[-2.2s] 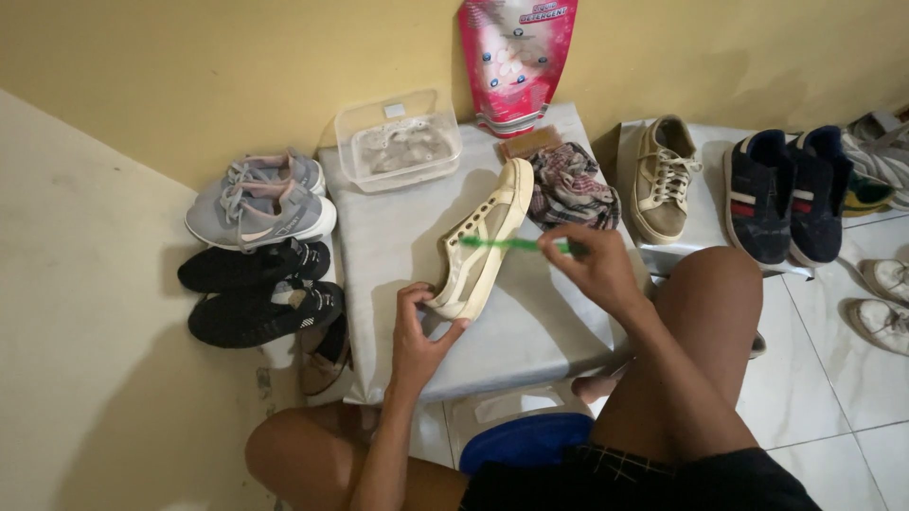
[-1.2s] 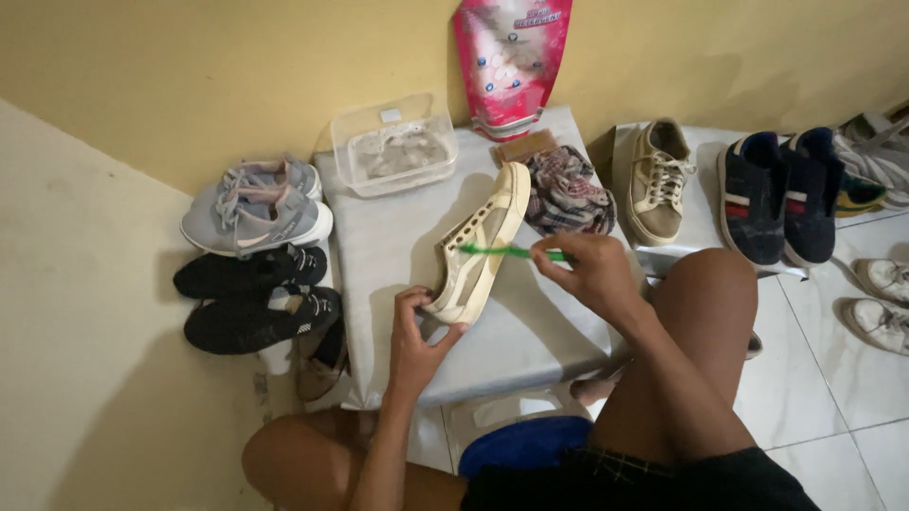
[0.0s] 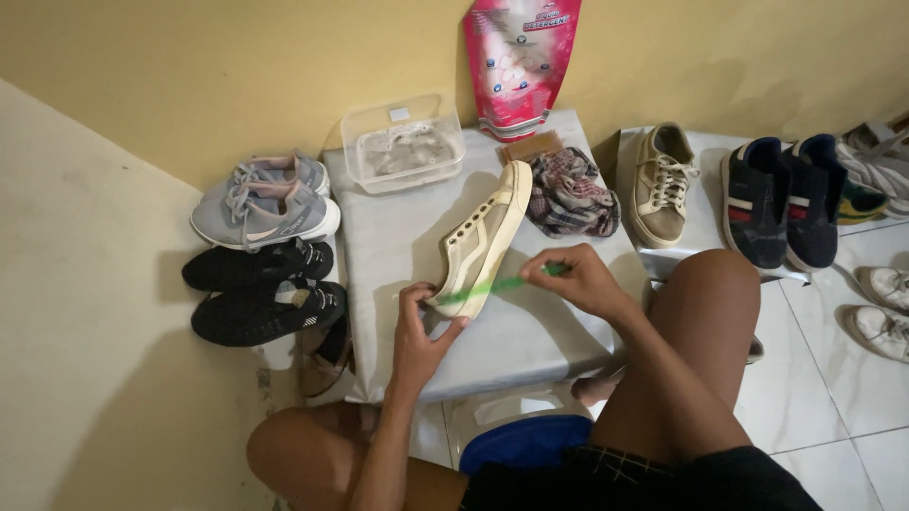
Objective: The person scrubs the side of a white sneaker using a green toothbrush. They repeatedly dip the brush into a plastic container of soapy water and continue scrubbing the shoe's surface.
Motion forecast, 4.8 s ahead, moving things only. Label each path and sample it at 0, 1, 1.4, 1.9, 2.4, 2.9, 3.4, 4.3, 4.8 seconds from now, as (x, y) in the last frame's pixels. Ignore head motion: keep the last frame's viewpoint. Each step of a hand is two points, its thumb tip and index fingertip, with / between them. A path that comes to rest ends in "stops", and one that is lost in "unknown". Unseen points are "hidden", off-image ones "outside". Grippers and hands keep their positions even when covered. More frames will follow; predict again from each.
white laceless sneaker: (481, 246) (482, 245) (481, 244) (481, 243) (480, 241) (484, 243) (485, 245) (494, 259) (481, 247)
green toothbrush: (501, 284) (524, 240) (498, 293) (495, 283) (490, 280) (503, 255) (504, 252) (442, 150) (461, 123)
left hand: (469, 318)/(431, 295) (468, 317)/(430, 295) (468, 318)/(429, 294) (467, 317)/(429, 294) (465, 316)/(428, 295) (470, 319)/(432, 297) (471, 319)/(434, 298) (484, 329)/(449, 303) (464, 318)/(439, 303)
right hand: (523, 279)/(520, 277) (548, 244)/(545, 237) (516, 288)/(511, 285) (512, 277)/(508, 276) (510, 278)/(506, 274) (523, 253)/(521, 251) (530, 249)/(525, 246) (445, 145)/(447, 143) (481, 117)/(485, 127)

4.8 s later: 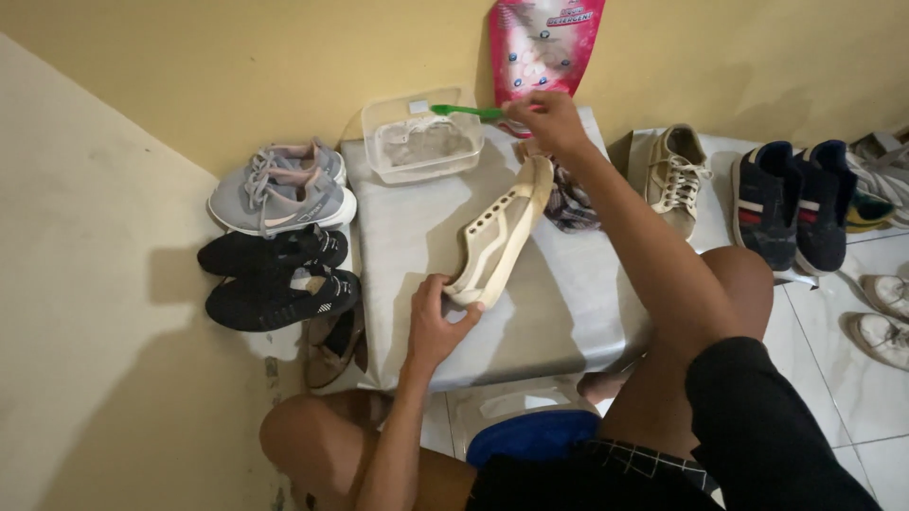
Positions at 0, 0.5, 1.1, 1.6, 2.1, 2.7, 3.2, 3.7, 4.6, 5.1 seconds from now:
green toothbrush: (483, 112) (505, 128) (539, 183) (551, 221) (537, 242) (525, 263) (515, 271) (539, 239) (559, 209) (556, 218)
right hand: (503, 106)/(506, 117) (531, 120)/(533, 123) (584, 180)/(584, 196) (572, 225)/(565, 215) (560, 247)/(556, 241) (544, 261)/(546, 259) (533, 272)/(537, 268) (562, 245)/(561, 243) (582, 214)/(587, 214) (574, 225)/(580, 227)

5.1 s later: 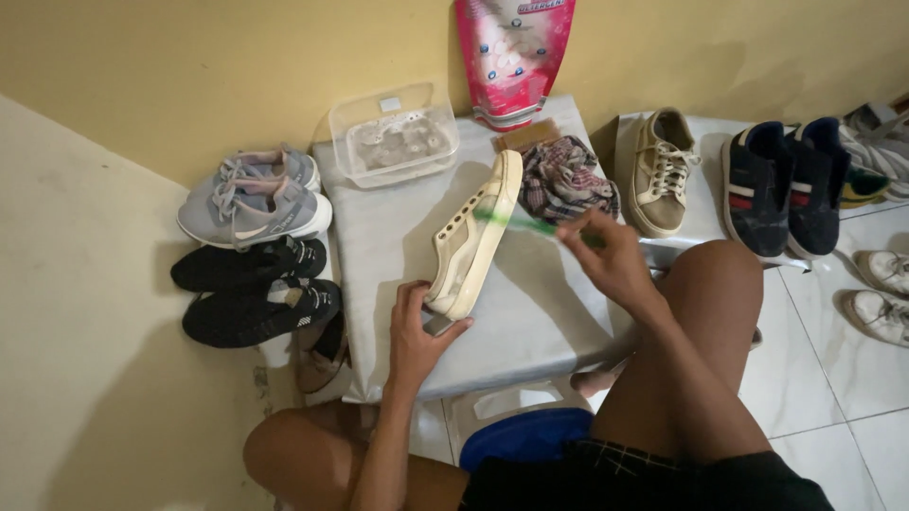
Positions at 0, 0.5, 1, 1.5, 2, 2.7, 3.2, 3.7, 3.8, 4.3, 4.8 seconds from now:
green toothbrush: (534, 226) (521, 240) (520, 226) (529, 219) (526, 231) (539, 217) (520, 263) (523, 267) (541, 227) (512, 290) (506, 287)
right hand: (553, 233)/(559, 233) (542, 237)/(545, 234) (542, 233)/(542, 232) (556, 225)/(558, 229) (549, 236)/(553, 234) (567, 226)/(569, 225) (546, 259)/(547, 259) (552, 262)/(554, 260) (566, 235)/(569, 230) (533, 283)/(534, 282) (526, 285)/(527, 282)

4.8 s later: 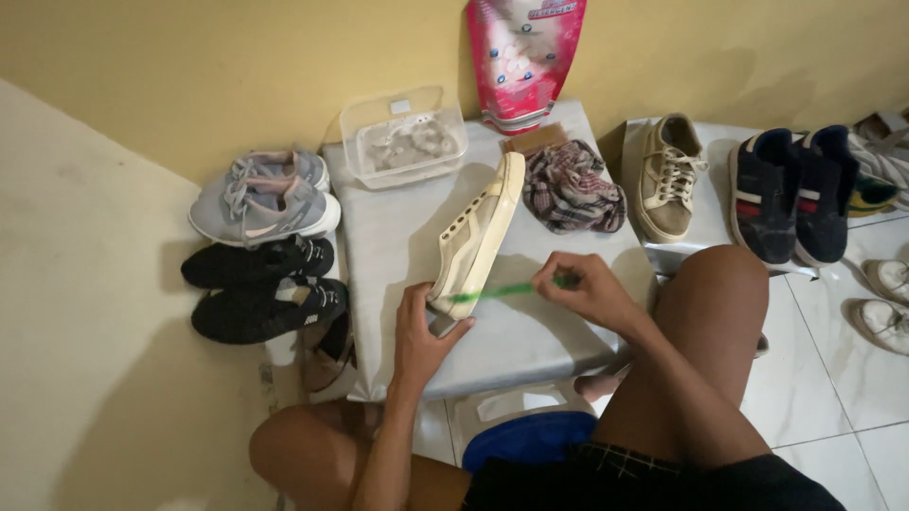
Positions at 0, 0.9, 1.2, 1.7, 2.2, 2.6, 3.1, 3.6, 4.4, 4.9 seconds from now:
green toothbrush: (513, 288) (509, 288) (515, 283) (513, 269) (505, 267) (515, 260) (525, 237) (527, 262) (541, 228) (542, 246)
right hand: (533, 286)/(534, 284) (529, 282)/(533, 285) (535, 277)/(537, 278) (534, 271)/(533, 274) (530, 272)/(527, 271) (538, 264)/(534, 267) (553, 245)/(548, 244) (550, 256)/(548, 254) (568, 228)/(557, 224) (568, 245)/(555, 235)

